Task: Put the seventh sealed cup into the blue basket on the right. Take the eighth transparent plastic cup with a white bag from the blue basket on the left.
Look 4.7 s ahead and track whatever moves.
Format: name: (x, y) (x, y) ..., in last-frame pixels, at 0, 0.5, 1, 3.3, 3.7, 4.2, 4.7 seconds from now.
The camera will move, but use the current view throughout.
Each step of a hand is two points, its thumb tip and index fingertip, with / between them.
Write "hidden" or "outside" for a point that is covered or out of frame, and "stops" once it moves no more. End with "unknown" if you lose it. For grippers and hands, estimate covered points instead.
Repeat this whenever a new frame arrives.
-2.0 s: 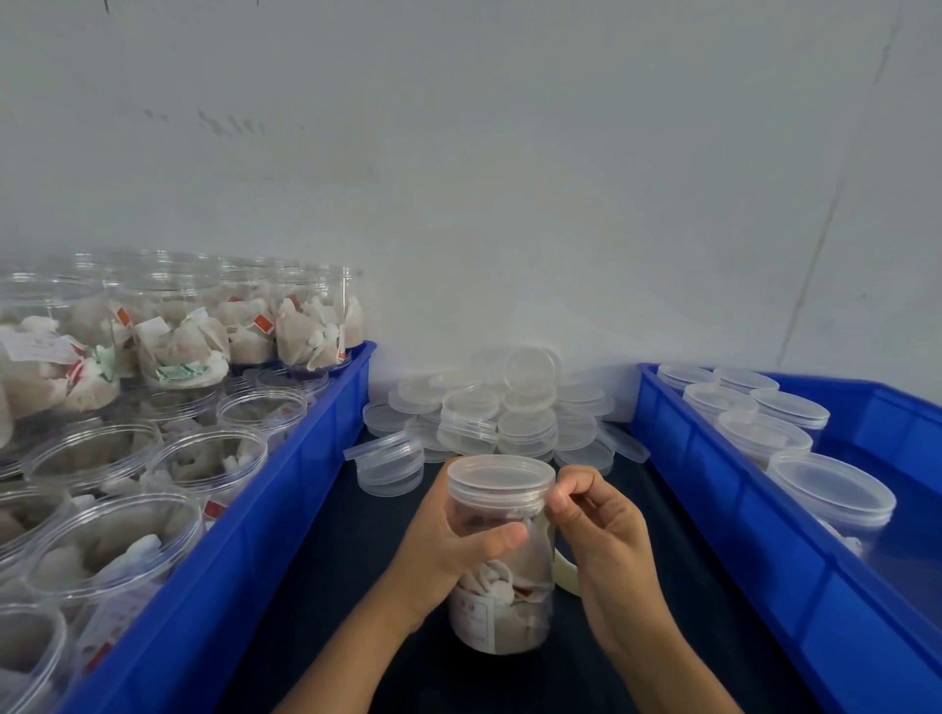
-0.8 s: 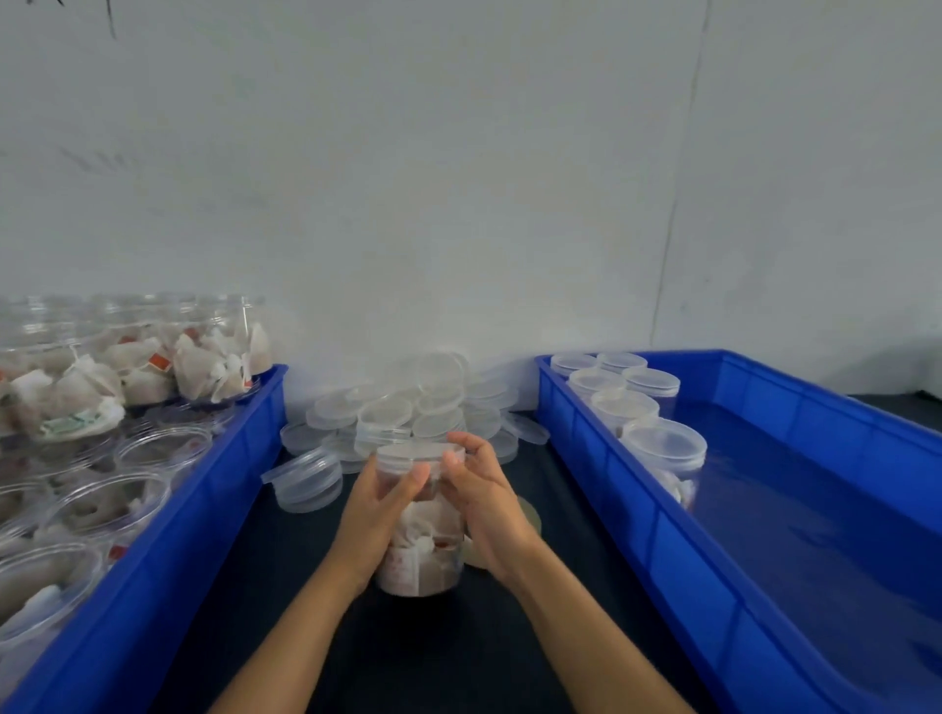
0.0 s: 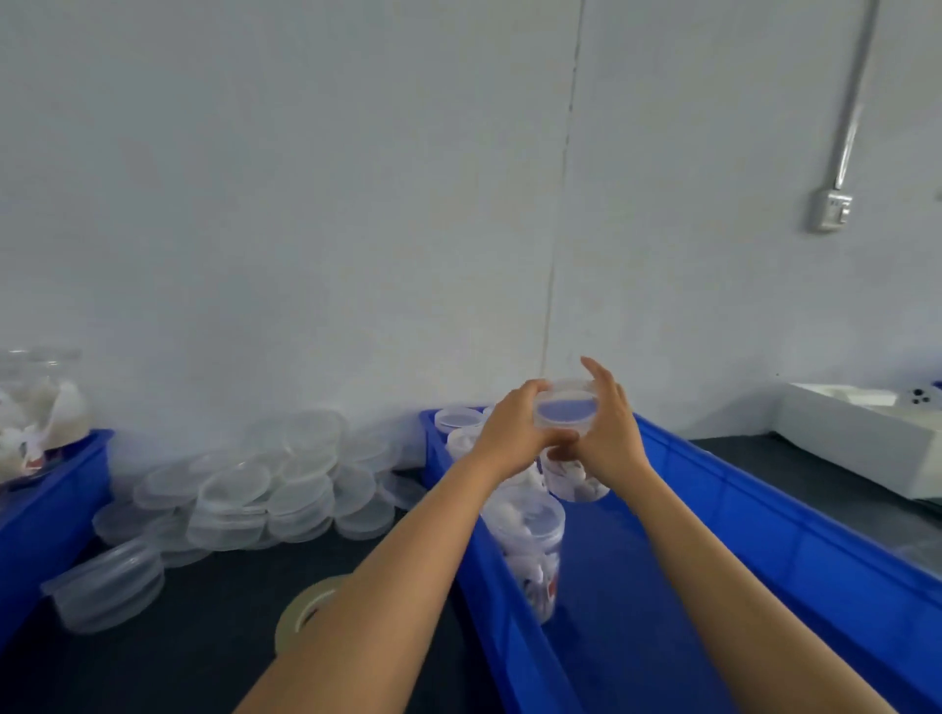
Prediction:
clear lidded cup with white bag and label: (571, 439) (562, 498) (560, 496) hidden (523, 483) stops
clear cup with white bag and red tag: hidden hidden hidden outside (132, 480) (164, 635) (155, 634)
left hand: (576, 433)/(548, 382) (545, 469)/(549, 451) (547, 468)/(543, 471) outside (149, 532)/(121, 504) (148, 561)/(179, 550) (239, 653)/(187, 581)
right hand: (551, 447)/(583, 358) (541, 485)/(571, 431) (552, 488)/(591, 452) outside (114, 525)/(200, 462) (153, 708)/(228, 599) (271, 591)/(247, 571)

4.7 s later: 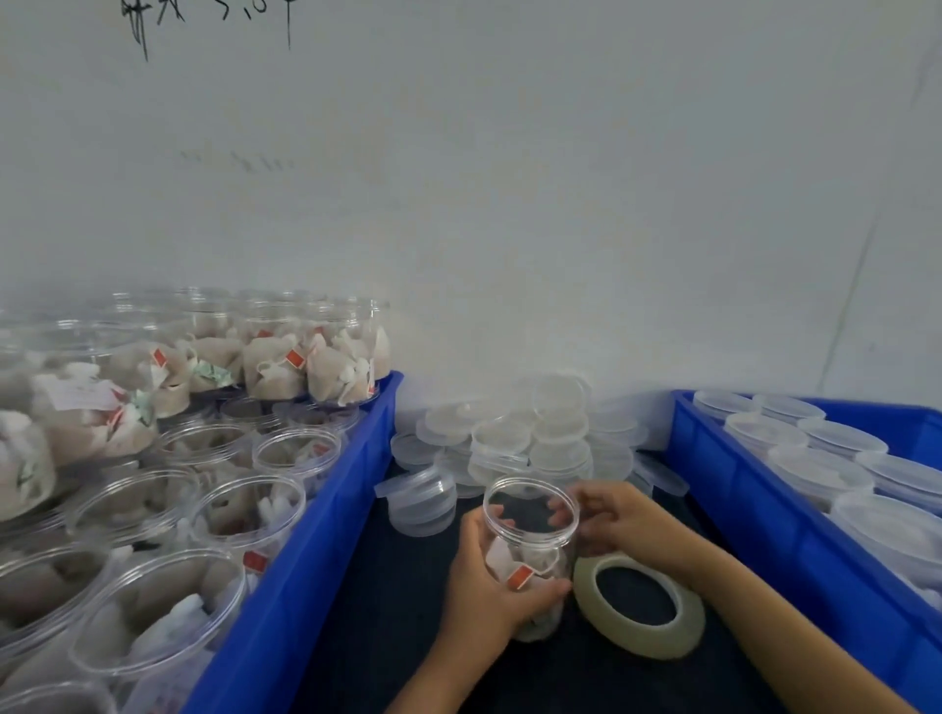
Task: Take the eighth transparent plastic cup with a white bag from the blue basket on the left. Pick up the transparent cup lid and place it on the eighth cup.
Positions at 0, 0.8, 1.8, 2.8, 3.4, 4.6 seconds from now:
clear cup with white bag and red tag: (528, 555) (401, 522) (453, 531) (564, 583) (535, 579) (549, 571)
translucent round cup lid: (411, 481) hidden (514, 461) (611, 559) (607, 546) (619, 539)
left hand: (570, 593)/(514, 513) (454, 531)/(378, 496) (502, 542)/(440, 489) (613, 657)/(570, 509) (547, 622)/(520, 527) (542, 545)/(546, 543)
right hand: (577, 542)/(552, 516) (372, 491)/(396, 435) (503, 505)/(527, 425) (601, 561)/(592, 503) (602, 543)/(584, 494) (609, 521)/(587, 484)

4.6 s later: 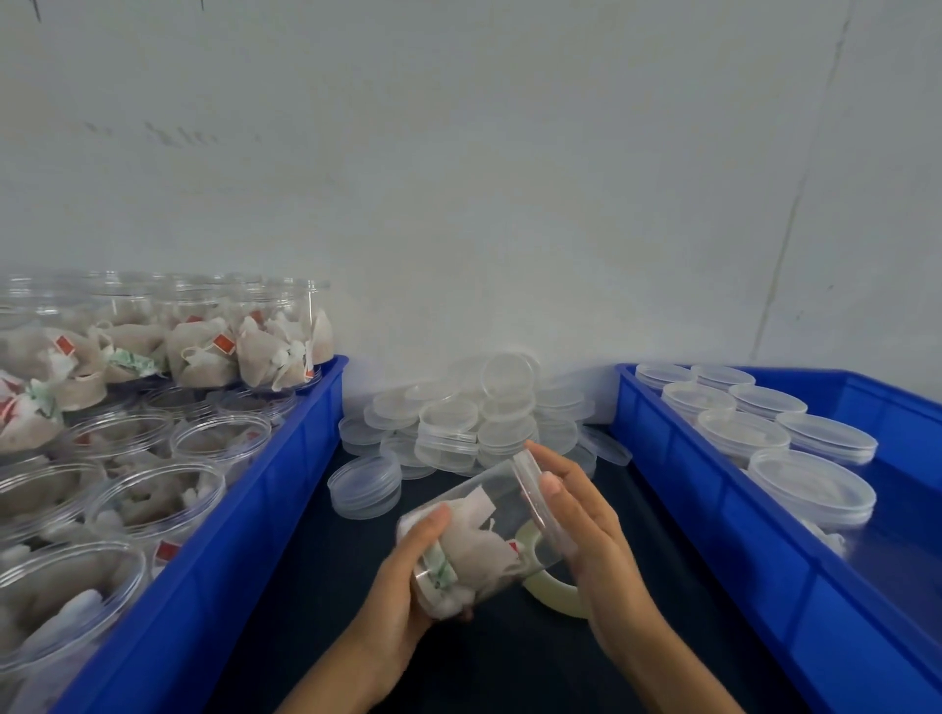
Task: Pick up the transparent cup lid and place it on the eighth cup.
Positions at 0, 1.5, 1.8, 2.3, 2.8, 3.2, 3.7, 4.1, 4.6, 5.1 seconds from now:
clear cup with white bag and red tag: (480, 540) (496, 549) (495, 545) (492, 538) (477, 553) (476, 546) (472, 556) (475, 533) (434, 526) (457, 537)
translucent round cup lid: (543, 504) (552, 492) (552, 510) (552, 494) (538, 505) (537, 498) (541, 515) (542, 488) (435, 461) (462, 482)
left hand: (469, 515)/(482, 514) (456, 505)/(523, 546) unknown
right hand: (530, 486)/(515, 452) (534, 490)/(522, 445) (540, 542)/(502, 476) (533, 479)/(512, 440) (516, 502)/(502, 451) (517, 490)/(515, 448) (527, 493)/(510, 464) (534, 467)/(521, 441) (526, 550)/(536, 503) (528, 569)/(548, 564)

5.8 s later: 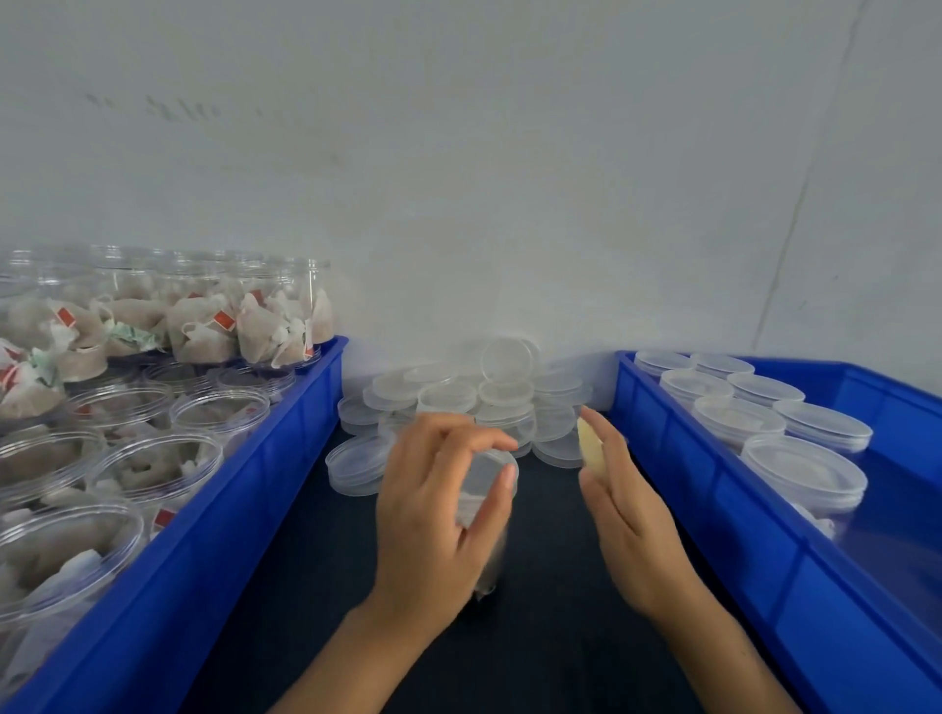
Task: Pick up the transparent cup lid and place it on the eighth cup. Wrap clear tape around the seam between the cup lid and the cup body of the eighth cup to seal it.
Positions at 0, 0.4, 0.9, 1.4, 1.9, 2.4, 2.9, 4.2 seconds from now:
clear cup with white bag and red tag: (483, 527) (483, 527) (483, 527) (483, 527) (483, 527) (483, 527) (483, 527) (460, 544)
translucent round cup lid: (484, 473) (484, 473) (484, 473) (484, 473) (484, 473) (484, 473) (484, 473) (458, 469)
roll of clear yellowish tape: (596, 464) (575, 476) (552, 479) (539, 480) (543, 497) (575, 533) (560, 502) (511, 518)
left hand: (509, 458)/(508, 440) (533, 491)/(517, 467) (532, 488)/(515, 477) (505, 475)/(500, 488) (510, 487)/(512, 494) (507, 486)/(504, 490) (512, 523)/(443, 422) (479, 479)/(485, 484)
right hand: (579, 466)/(571, 405) (529, 510)/(504, 415) (507, 516)/(493, 421) (509, 531)/(484, 432) (524, 508)/(508, 489) (524, 502)/(519, 514) (540, 504)/(546, 527) (512, 473)/(535, 509)

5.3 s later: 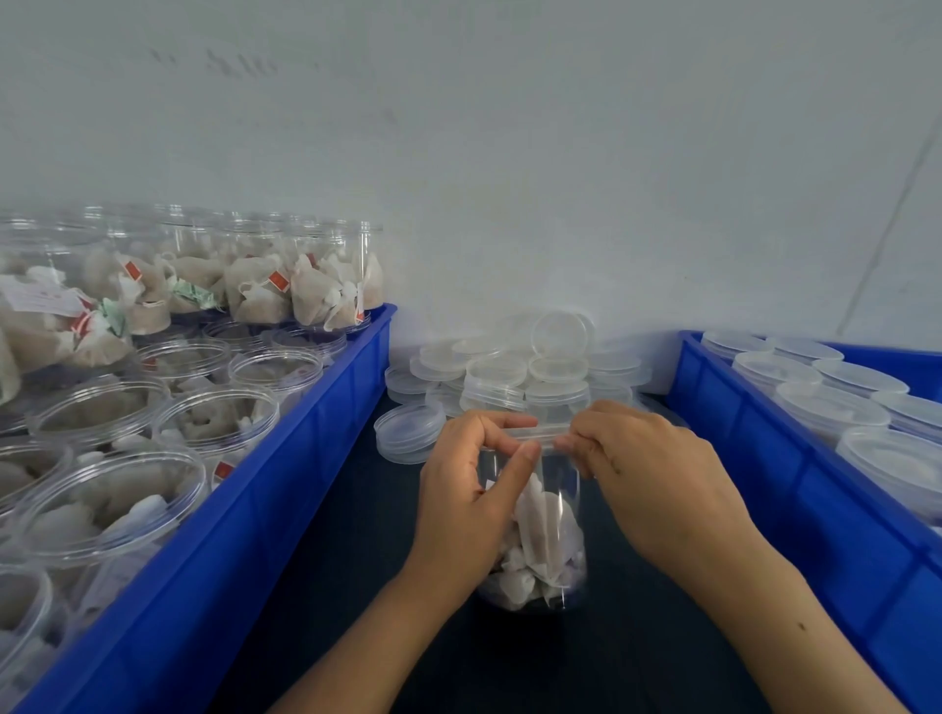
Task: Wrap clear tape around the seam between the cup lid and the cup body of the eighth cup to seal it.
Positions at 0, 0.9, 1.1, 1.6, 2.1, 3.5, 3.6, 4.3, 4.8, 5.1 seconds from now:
clear cup with white bag and red tag: (533, 520) (530, 522) (529, 521) (527, 521) (526, 518) (517, 523) (516, 522) (514, 538) (519, 530) (521, 521)
translucent round cup lid: (533, 434) (524, 437) (523, 438) (522, 437) (524, 435) (511, 439) (512, 440) (530, 458) (537, 449) (518, 450)
roll of clear yellowish tape: hidden hidden (608, 471) (616, 469) (614, 477) (609, 472) (614, 470) (627, 514) (624, 499) (620, 542)
left hand: (540, 440)/(529, 456) (534, 440)/(492, 432) (537, 437)/(494, 426) (523, 440)/(480, 429) (517, 438)/(487, 417) (548, 453)/(496, 414) (548, 456)/(503, 418) (553, 491)/(517, 434) (505, 430)/(519, 422) (461, 433)/(477, 436)
right hand: (566, 444)/(588, 472) (555, 416)/(588, 445) (562, 423)/(581, 444) (549, 424)/(590, 467) (559, 434)/(579, 455) (560, 455)/(534, 419) (571, 455)/(562, 425) (569, 474)/(547, 429) (572, 462)/(552, 421) (566, 457)/(535, 417)

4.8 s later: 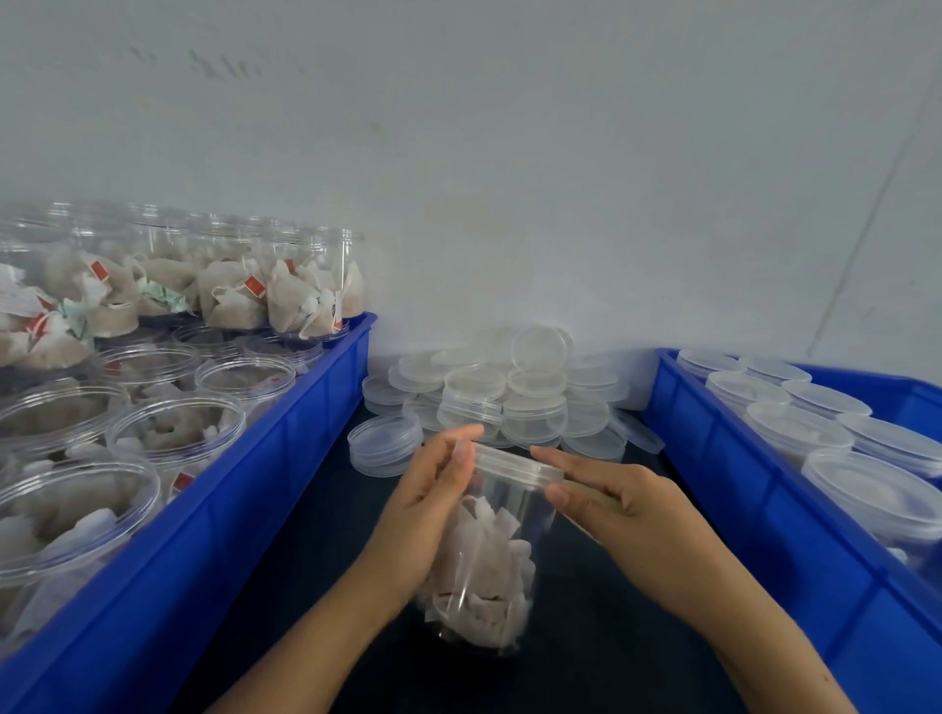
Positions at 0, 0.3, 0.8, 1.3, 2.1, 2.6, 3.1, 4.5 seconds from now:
clear cup with white bag and red tag: (487, 549) (487, 541) (475, 534) (457, 541) (451, 538) (450, 534) (464, 550) (484, 549)
translucent round cup lid: (508, 465) (488, 467) (472, 455) (475, 460) (470, 457) (466, 455) (480, 466) (488, 461)
roll of clear yellowish tape: (593, 518) (589, 562) (566, 499) (567, 507) (568, 519) (569, 505) (569, 489) (565, 457)
left hand: (476, 446)/(492, 437) (430, 448)/(447, 452) (522, 483)/(447, 428) (521, 497)/(457, 433) (504, 484)/(458, 431) (483, 491)/(451, 432) (496, 514)/(472, 443) (543, 488)/(471, 462)
right hand: (543, 479)/(524, 437) (538, 474)/(508, 432) (524, 477)/(507, 416) (556, 484)/(547, 442) (528, 508)/(515, 466) (536, 479)/(508, 417) (541, 492)/(508, 408) (538, 487)/(509, 412)

